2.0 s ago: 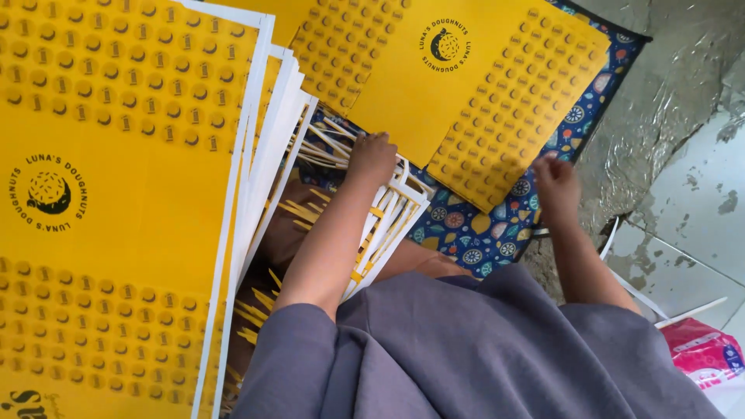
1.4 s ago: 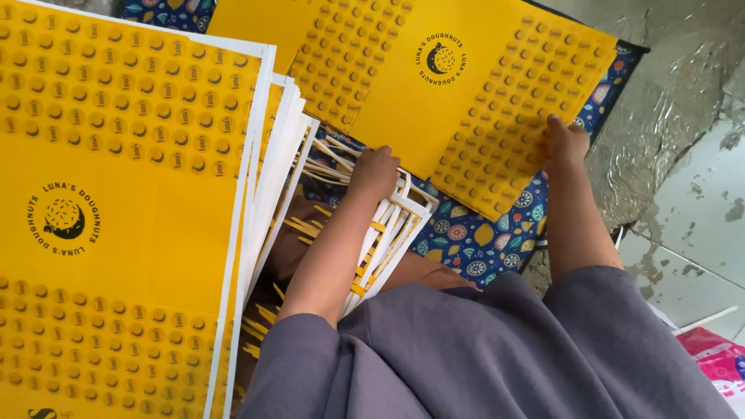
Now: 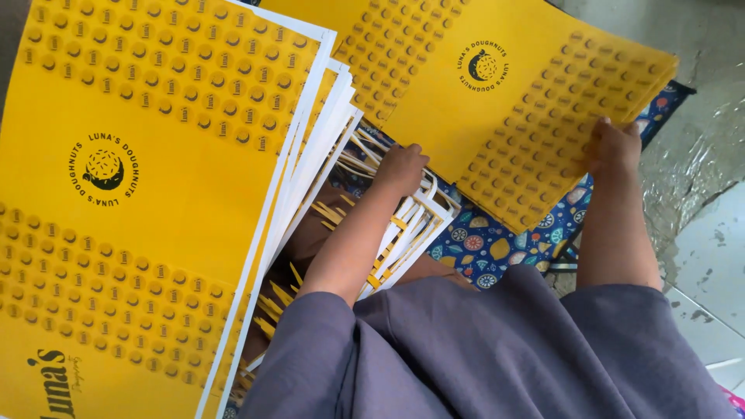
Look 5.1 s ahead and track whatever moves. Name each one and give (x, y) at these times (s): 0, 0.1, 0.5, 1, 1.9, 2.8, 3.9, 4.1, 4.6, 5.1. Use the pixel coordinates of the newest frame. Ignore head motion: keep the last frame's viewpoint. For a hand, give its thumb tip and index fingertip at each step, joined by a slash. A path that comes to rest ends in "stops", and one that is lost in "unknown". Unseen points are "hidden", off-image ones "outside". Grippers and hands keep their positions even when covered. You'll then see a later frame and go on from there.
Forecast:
stack of trimmed yellow box sheets: (480, 66) (480, 67) (538, 98) (553, 114) (498, 88) (437, 93) (464, 86) (467, 88) (502, 46) (489, 45)
left hand: (415, 169)/(425, 163) (415, 170)/(424, 164) (422, 160)/(427, 136) outside outside (412, 18)/(433, 16) unknown
right hand: (608, 118)/(614, 113) (611, 117)/(620, 108) (706, 161)/(691, 148) (724, 217)/(721, 198) (628, 193)/(640, 177) (581, 196)/(591, 185) (568, 166)/(569, 163) (557, 147)/(557, 148) (598, 120)/(600, 120) (586, 103)/(634, 97)

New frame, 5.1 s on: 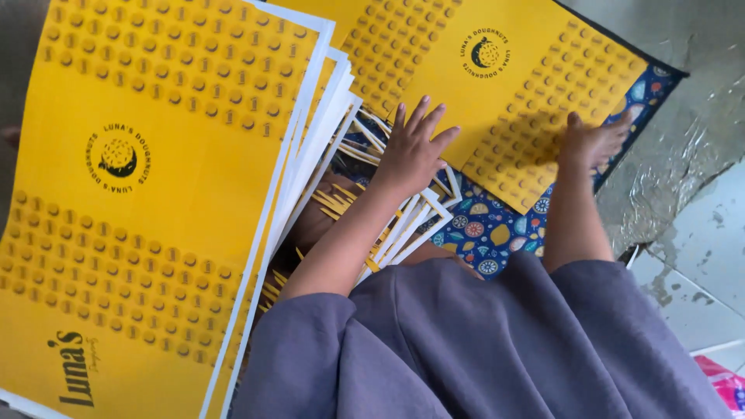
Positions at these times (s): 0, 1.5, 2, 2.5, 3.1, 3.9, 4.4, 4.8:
yellow Luna's box sheet: (118, 158) (39, 284) (46, 279) (141, 197) (52, 304) (55, 320) (59, 320) (64, 322)
white paper edge strip: hidden hidden hidden (279, 263) (196, 311) (187, 315) (189, 309) (175, 326)
left hand: (442, 160)/(455, 131) (178, 365)/(127, 360) (127, 351)/(90, 351) (234, 350)/(210, 333) (167, 376)/(141, 372) (150, 366)/(132, 351) (154, 371)/(127, 366) (168, 355)/(135, 352)
right hand: (571, 118)/(617, 109) (203, 252)/(158, 224) (165, 277)/(142, 228) (216, 88)/(197, 87) (170, 270)/(134, 263) (166, 320)/(137, 313) (163, 317)/(133, 308) (148, 314)/(117, 308)

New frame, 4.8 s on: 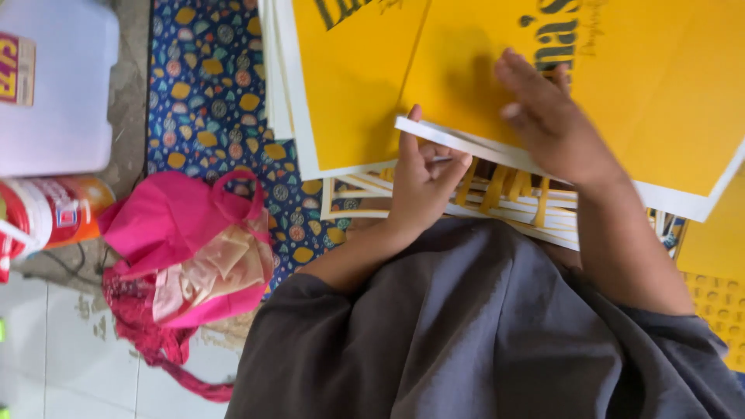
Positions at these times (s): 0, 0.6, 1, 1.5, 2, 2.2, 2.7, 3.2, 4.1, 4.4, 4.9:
yellow Luna's box sheet: (594, 52) (606, 61) (605, 52) (574, 45) (552, 27) (560, 29) (600, 68) (629, 76) (551, 70) (515, 79) (476, 90)
white paper edge strip: (512, 155) (545, 165) (534, 160) (586, 172) (593, 199) (567, 210) (526, 213) (476, 203) (485, 162) (447, 198) (371, 220)
left hand: (461, 160)/(415, 110) (485, 140)/(514, 120) (546, 126)/(569, 85) (509, 113)/(533, 87) (600, 117)/(614, 39) (597, 139)/(625, 58) (558, 157)/(614, 92) (493, 154)/(536, 112) (391, 161)/(395, 152) (377, 182)/(386, 161) (323, 214)/(298, 195)
right hand: (510, 115)/(500, 73) (541, 157)/(515, 175) (542, 156)/(516, 172) (623, 189)/(569, 177) (618, 195)/(607, 198) (586, 215)/(578, 211) (547, 205)/(541, 215) (487, 217)/(475, 222) (515, 79)/(525, 35) (477, 118)/(483, 72) (438, 145)/(447, 93)

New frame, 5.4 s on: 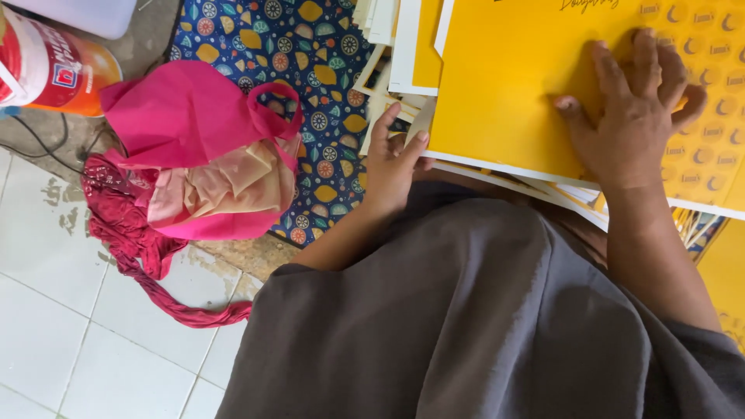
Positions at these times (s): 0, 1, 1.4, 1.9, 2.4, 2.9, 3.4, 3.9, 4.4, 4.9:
yellow Luna's box sheet: (652, 70) (730, 107) outside outside outside outside outside outside outside outside
white paper edge strip: (466, 162) (579, 183) (587, 181) (660, 201) (675, 219) (709, 246) outside outside outside outside
left hand: (420, 136)/(399, 108) (568, 135)/(589, 111) (647, 100)/(674, 69) (616, 87)/(649, 60) outside (729, 97)/outside outside outside outside outside
right hand: (558, 95)/(594, 50) (598, 157)/(601, 144) (587, 186)/(586, 177) (667, 199)/(673, 191) (671, 220)/(676, 209) (717, 240)/(723, 233) outside outside outside outside

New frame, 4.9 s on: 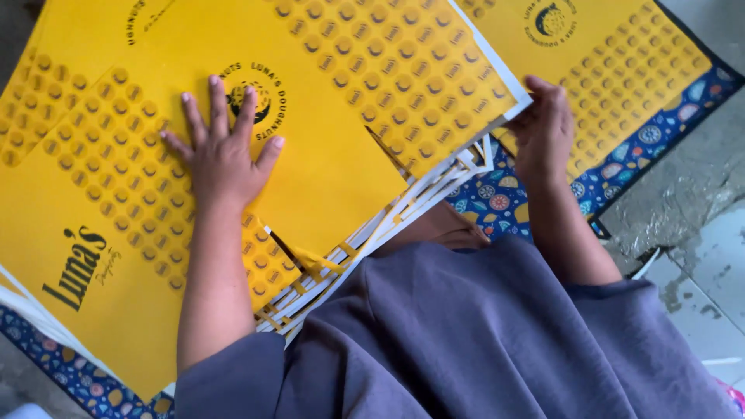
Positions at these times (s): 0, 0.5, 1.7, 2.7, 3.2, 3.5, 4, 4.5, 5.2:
yellow Luna's box sheet: (248, 101) (241, 104) (255, 110) (269, 122) (276, 128) (280, 128) (280, 122) (275, 83) (517, 81)
white paper edge strip: (506, 116) (511, 101) (509, 63) (475, 24) outside outside hidden hidden hidden
left hand: (277, 131)/(250, 86) (274, 134)/(246, 85) (283, 139)/(258, 85) (287, 152)/(268, 96) (290, 161)/(268, 103) (290, 164)/(269, 107) (288, 156)/(271, 106) (304, 139)/(278, 88) (520, 200)/(532, 160)
right hand: (558, 95)/(530, 83) (522, 92)/(515, 93) (525, 72)/(514, 79) (481, 25)/(476, 38) (457, 4)/(454, 17) outside/(461, 3) (465, 44)/(456, 52) (482, 118)/(475, 104) (610, 203)/(613, 196)

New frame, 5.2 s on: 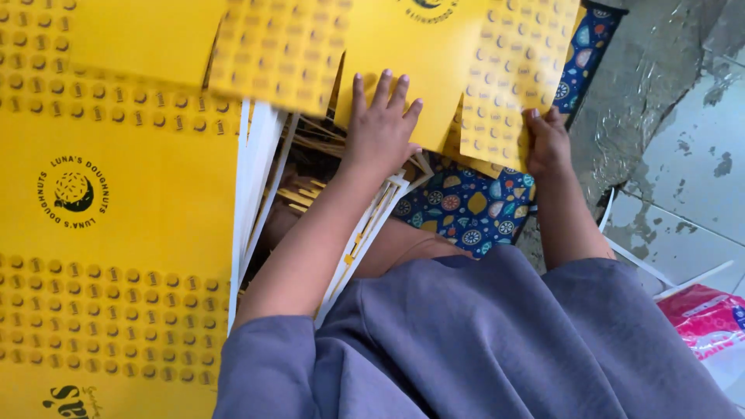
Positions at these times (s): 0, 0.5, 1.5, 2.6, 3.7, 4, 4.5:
yellow Luna's box sheet: (419, 17) (435, 8) outside stops
yellow Luna's box sheet: (72, 192) (72, 192) (72, 192) outside (5, 297) (25, 262) outside
left hand: (420, 144)/(417, 98) (431, 128)/(429, 96) (408, 123)/(413, 79) (199, 407)/(132, 409) outside outside (189, 415)/(171, 394)
right hand: (533, 113)/(535, 104) (524, 102)/(530, 97) (510, 73)/(540, 55) (203, 329)/(139, 307) (187, 260)/(171, 272) (194, 267)/(175, 253) (138, 227)/(94, 210)

